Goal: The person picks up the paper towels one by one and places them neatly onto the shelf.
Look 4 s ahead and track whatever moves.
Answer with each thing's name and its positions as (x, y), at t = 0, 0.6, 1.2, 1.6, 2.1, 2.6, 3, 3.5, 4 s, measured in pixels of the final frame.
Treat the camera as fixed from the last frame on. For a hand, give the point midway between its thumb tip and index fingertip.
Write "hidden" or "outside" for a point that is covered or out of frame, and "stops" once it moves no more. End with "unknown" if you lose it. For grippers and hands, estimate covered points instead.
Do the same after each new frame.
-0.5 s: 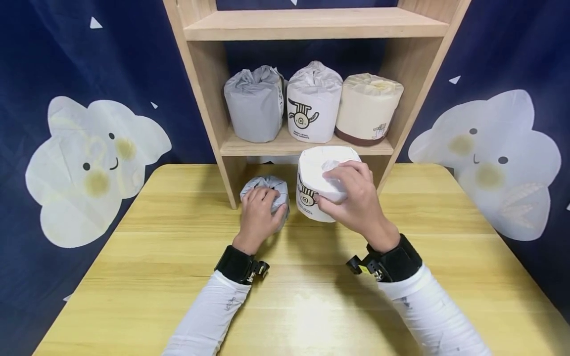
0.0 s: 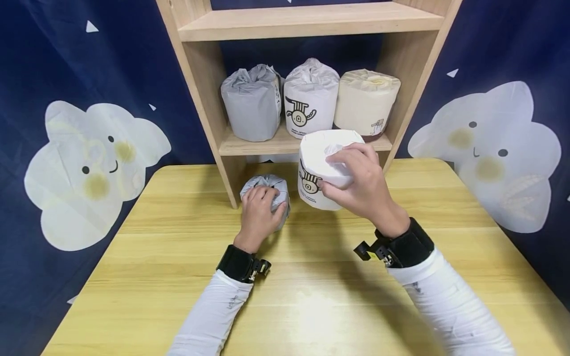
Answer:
white wrapped paper roll with cartoon print: (330, 170) (333, 166) (336, 157) (341, 150) (348, 145) (349, 132) (353, 118) (357, 99) (362, 83)
right hand: (328, 171) (331, 167) (335, 159) (340, 152) (347, 147) (349, 136) (356, 122) (360, 105) (364, 80)

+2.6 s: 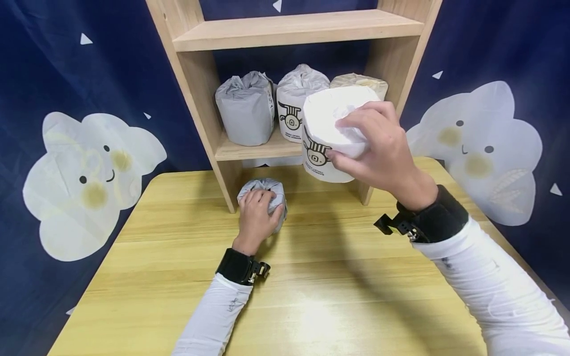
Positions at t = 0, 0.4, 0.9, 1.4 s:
white wrapped paper roll with cartoon print: (338, 133) (342, 119) (345, 102) (348, 87)
right hand: (338, 137) (345, 123) (347, 107) (350, 84)

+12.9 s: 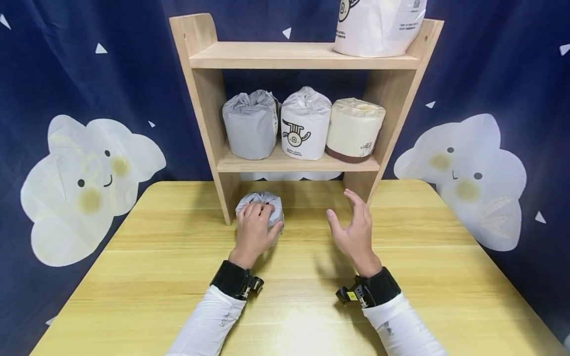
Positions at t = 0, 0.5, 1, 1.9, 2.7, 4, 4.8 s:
gray wrapped paper roll: (260, 218) (260, 218) (260, 217) (261, 219) (261, 219) (267, 213) (271, 205)
left hand: (276, 217) (277, 218) (276, 217) (276, 216) (276, 217) (284, 214) (287, 206)
right hand: (338, 202) (330, 215) (327, 218) stops

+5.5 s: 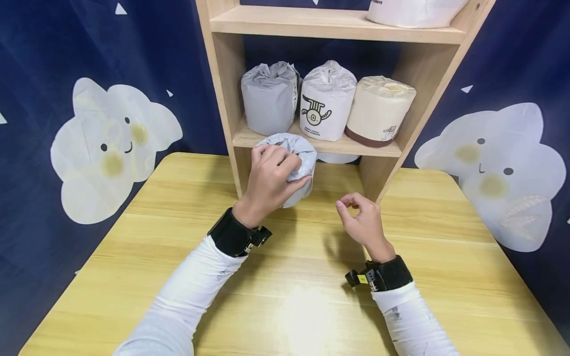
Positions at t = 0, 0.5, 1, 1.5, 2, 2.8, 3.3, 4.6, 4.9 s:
gray wrapped paper roll: (286, 170) (287, 156) (287, 148) (289, 136) (290, 119) (298, 92) (301, 84) (307, 71) (308, 67)
left hand: (303, 173) (304, 158) (306, 150) (307, 139) (312, 121) (321, 92) (325, 83) (333, 68) (335, 62)

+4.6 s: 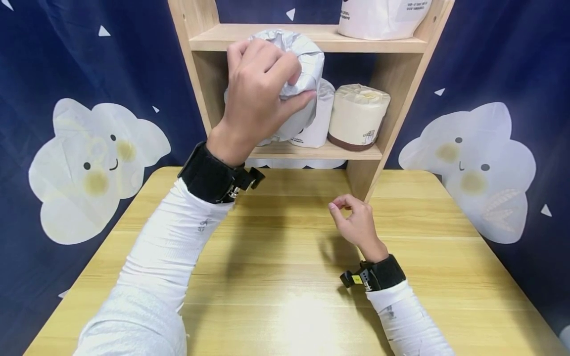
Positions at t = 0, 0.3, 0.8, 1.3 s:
gray wrapped paper roll: (279, 84) (280, 80) (282, 68) (285, 53)
left hand: (303, 80) (304, 75) (307, 62) (311, 46)

